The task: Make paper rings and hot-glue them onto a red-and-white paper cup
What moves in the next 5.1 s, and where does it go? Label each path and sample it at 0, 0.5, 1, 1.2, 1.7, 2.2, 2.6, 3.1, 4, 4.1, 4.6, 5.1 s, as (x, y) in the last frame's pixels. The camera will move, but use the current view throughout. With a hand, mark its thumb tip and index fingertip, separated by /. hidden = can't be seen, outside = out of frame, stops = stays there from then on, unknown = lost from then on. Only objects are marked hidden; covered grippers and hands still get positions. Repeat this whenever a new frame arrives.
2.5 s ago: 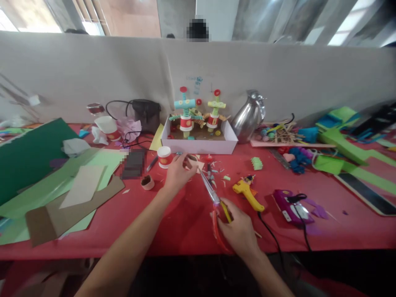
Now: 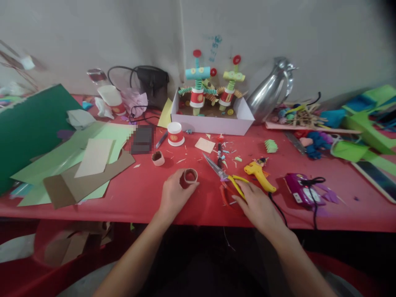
scissors with red and yellow handles: (224, 177) (222, 185) (212, 188) (210, 189) (210, 188) (210, 190) (212, 190) (214, 189) (222, 187) (222, 187) (223, 191) (225, 191)
brown paper ring: (191, 177) (180, 169) (179, 170) (178, 170) (178, 170) (178, 170) (180, 171) (184, 174) stops
left hand: (195, 182)/(192, 174) (186, 173)/(183, 167) (183, 175)/(184, 166) (182, 176)/(183, 166) (183, 175)/(181, 164) (184, 175)/(181, 164) (186, 175)/(184, 167) (190, 178)/(189, 172) (194, 182)/(190, 170) (194, 183)/(190, 170) (195, 185)/(193, 174) (193, 182)/(191, 172)
right hand: (236, 194)/(233, 180) (220, 212)/(224, 180) (214, 209)/(214, 183) (212, 207)/(213, 183) (210, 203)/(213, 182) (211, 204)/(212, 185) (216, 206)/(212, 188) (216, 201)/(215, 181) (222, 199)/(223, 180) (222, 200)/(222, 180) (221, 206)/(223, 184) (223, 206)/(225, 183)

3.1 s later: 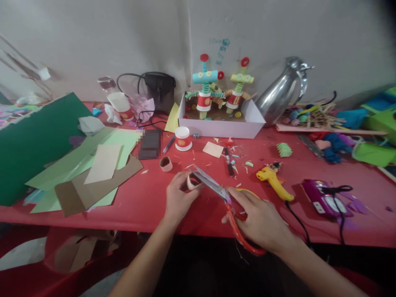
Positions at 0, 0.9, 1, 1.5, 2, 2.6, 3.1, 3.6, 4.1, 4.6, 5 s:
scissors with red and yellow handles: (226, 196) (235, 194) (235, 195) (236, 199) (238, 199) (242, 202) (237, 193) stops
brown paper ring: (194, 181) (197, 182) (198, 182) (199, 183) (196, 182) (199, 186) (196, 180) (196, 180) (198, 179) (177, 171) (194, 177)
left hand: (200, 185)/(199, 178) (205, 189)/(200, 176) (205, 190)/(200, 176) (206, 192)/(203, 181) (203, 189)/(201, 178) (204, 195)/(205, 184) (199, 193)/(186, 168) (201, 191)/(189, 174) (199, 188)/(192, 169) (170, 169)/(181, 172) (191, 178)/(188, 170)
right hand: (229, 210)/(227, 188) (236, 208)/(236, 187) (235, 209)/(234, 187) (235, 215)/(235, 191) (237, 215)/(238, 190) (242, 215)/(241, 193) (237, 203)/(237, 192) (238, 201)/(241, 187) stops

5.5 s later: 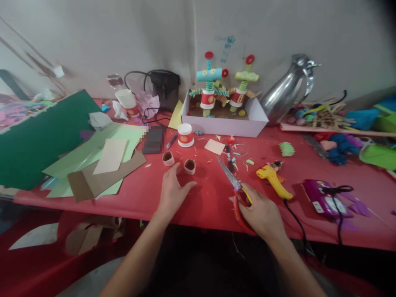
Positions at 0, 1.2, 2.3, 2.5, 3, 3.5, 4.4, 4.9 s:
scissors with red and yellow handles: (236, 185) (231, 191) (232, 192) (228, 192) (229, 194) (237, 188) stops
brown paper ring: (189, 167) (197, 173) (193, 172) (193, 173) (193, 174) (197, 174) stops
left hand: (193, 181)/(182, 164) (201, 178)/(200, 169) (200, 178)/(197, 169) (201, 179)/(197, 168) (201, 182)/(198, 170) (201, 182)/(197, 165) (200, 182)/(200, 170) (205, 184)/(196, 162)
right hand: (236, 196)/(240, 184) (233, 203)/(231, 184) (232, 207)/(234, 187) (230, 204)/(231, 188) (230, 206)/(228, 189) (240, 199)/(236, 184) (240, 198)/(243, 185) (239, 198)/(243, 185)

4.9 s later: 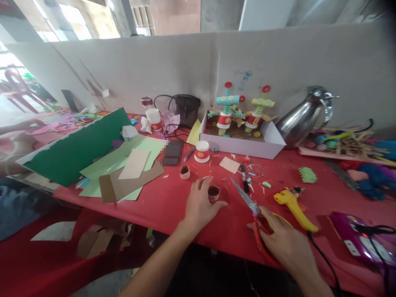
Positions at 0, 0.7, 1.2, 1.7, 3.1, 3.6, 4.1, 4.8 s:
scissors with red and yellow handles: (254, 209) (253, 208) (256, 212) (246, 219) (243, 216) (248, 218) (251, 220) (261, 209)
left hand: (221, 200)/(213, 177) (217, 199)/(210, 175) (218, 196)/(212, 178) (215, 193)/(214, 182) (215, 193)/(215, 184) (217, 193)/(216, 185) (215, 197)/(219, 184) (223, 200)/(213, 181)
right hand: (256, 221)/(260, 208) (254, 220)/(259, 207) (255, 228)/(262, 210) (244, 235)/(252, 215) (239, 230)/(247, 210) (247, 229)/(251, 211) (250, 233)/(254, 214) (257, 221)/(262, 210)

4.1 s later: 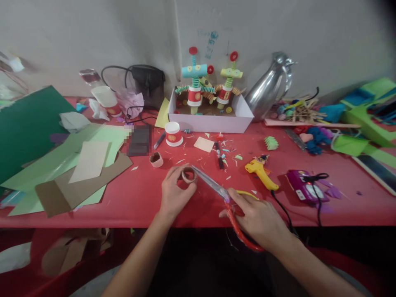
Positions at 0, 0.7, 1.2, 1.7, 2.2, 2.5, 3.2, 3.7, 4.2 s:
scissors with red and yellow handles: (225, 196) (233, 183) (229, 185) (229, 185) (232, 188) (223, 195) (220, 196) (223, 197) (228, 198)
left hand: (190, 182)/(192, 168) (199, 183)/(186, 166) (185, 187)/(185, 167) (195, 183)/(193, 169) (192, 184)/(191, 170) (194, 182)/(191, 171) (192, 182)/(188, 172) (190, 183)/(189, 170) (195, 186)/(196, 175)
right hand: (225, 208)/(227, 189) (231, 195)/(235, 184) (229, 196)/(232, 183) (228, 196)/(232, 183) (229, 201)/(234, 186) (222, 210)/(227, 190) (224, 208)/(223, 190) (224, 210)/(222, 194) (229, 208)/(229, 189)

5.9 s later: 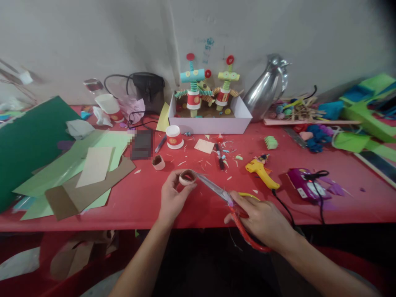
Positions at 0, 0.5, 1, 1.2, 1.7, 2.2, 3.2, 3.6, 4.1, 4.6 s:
scissors with red and yellow handles: (228, 197) (233, 186) (238, 201) (234, 211) (223, 207) (214, 197) (233, 184) stops
brown paper ring: (187, 177) (188, 177) (180, 182) (180, 182) (180, 182) (180, 182) (176, 179) (178, 176) stops
left hand: (195, 183)/(189, 174) (192, 183)/(188, 172) (180, 196)/(167, 178) (179, 200)/(166, 185) (185, 185)/(179, 181) (185, 185)/(180, 180) (172, 191)/(161, 176) (183, 183)/(177, 170) (183, 179)/(176, 173) (185, 177)/(177, 172)
right hand: (228, 213)/(229, 193) (235, 197)/(235, 186) (238, 215)/(241, 197) (237, 226)/(237, 206) (225, 222)/(226, 206) (212, 209)/(218, 194) (234, 196)/(236, 185) stops

